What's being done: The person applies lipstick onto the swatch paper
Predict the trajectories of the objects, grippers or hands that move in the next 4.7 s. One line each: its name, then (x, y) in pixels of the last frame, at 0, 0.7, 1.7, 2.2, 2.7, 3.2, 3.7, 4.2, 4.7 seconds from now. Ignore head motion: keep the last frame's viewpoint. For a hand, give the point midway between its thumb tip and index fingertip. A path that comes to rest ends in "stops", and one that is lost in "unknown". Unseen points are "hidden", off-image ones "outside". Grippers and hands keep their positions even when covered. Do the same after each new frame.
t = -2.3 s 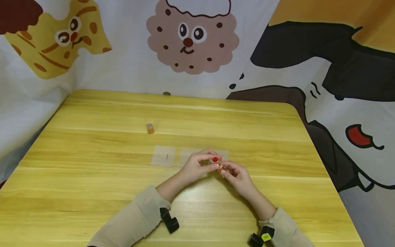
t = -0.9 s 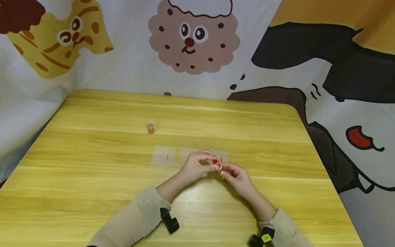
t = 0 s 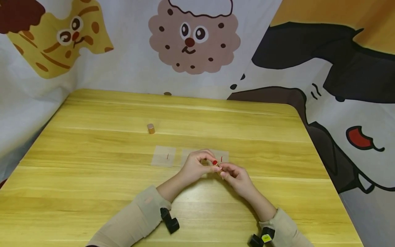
left hand: (220, 168) (220, 167) (221, 166) (221, 167) (221, 167) (220, 167) (220, 167) (220, 166) (212, 156)

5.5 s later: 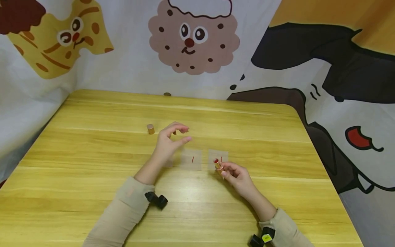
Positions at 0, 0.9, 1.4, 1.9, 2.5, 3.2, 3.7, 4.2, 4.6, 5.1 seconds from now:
rose-gold lipstick cap: (151, 129) (151, 129) (151, 129) (151, 129) (151, 129) (151, 129) (151, 129) (150, 128) (152, 126) (159, 126)
left hand: (191, 133) (159, 115) (150, 115) (147, 119) (150, 123) (153, 127) (153, 127) (152, 126) (153, 124) (160, 123)

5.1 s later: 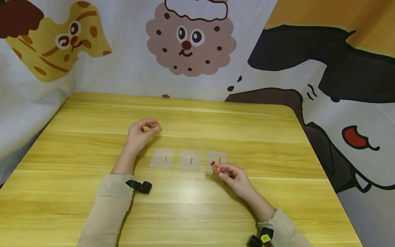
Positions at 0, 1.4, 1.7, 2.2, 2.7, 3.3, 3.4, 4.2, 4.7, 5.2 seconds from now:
rose-gold lipstick cap: (157, 128) (176, 127) (180, 129) (188, 134) (203, 147) (210, 157) (210, 157) (212, 160) (213, 162) (214, 164)
left hand: (158, 125) (176, 124) (180, 126) (189, 131) (203, 144) (211, 154) (211, 155) (214, 158) (214, 160) (216, 162)

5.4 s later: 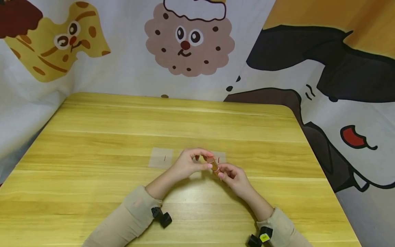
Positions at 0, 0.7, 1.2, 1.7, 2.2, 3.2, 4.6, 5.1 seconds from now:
red lipstick in gold tube: (217, 172) (217, 172) (218, 172) (221, 171) (224, 170) (236, 159) stops
rose-gold lipstick cap: (213, 165) (214, 166) (214, 166) (218, 165) (222, 163) (237, 154) stops
left hand: (214, 162) (214, 163) (215, 163) (219, 162) (225, 159) (240, 152) (244, 152) (244, 152)
right hand: (218, 172) (218, 172) (218, 173) (221, 172) (224, 169) (235, 161) stops

